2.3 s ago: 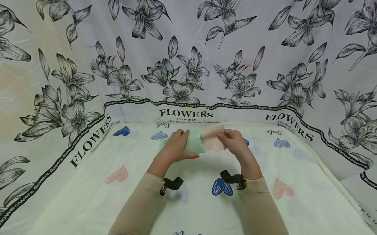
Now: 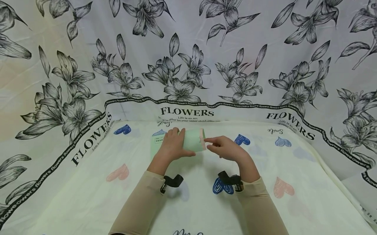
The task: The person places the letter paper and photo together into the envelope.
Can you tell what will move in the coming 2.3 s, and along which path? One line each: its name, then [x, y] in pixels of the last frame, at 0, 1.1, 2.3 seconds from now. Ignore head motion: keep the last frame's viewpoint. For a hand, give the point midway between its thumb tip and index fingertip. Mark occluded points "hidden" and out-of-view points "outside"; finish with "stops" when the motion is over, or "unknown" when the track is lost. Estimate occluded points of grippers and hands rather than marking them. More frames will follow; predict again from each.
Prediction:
light green envelope: [177, 142] [182, 142] [181, 158]
left hand: [185, 142] [191, 142] [191, 158]
right hand: [201, 144] [200, 147] [214, 136]

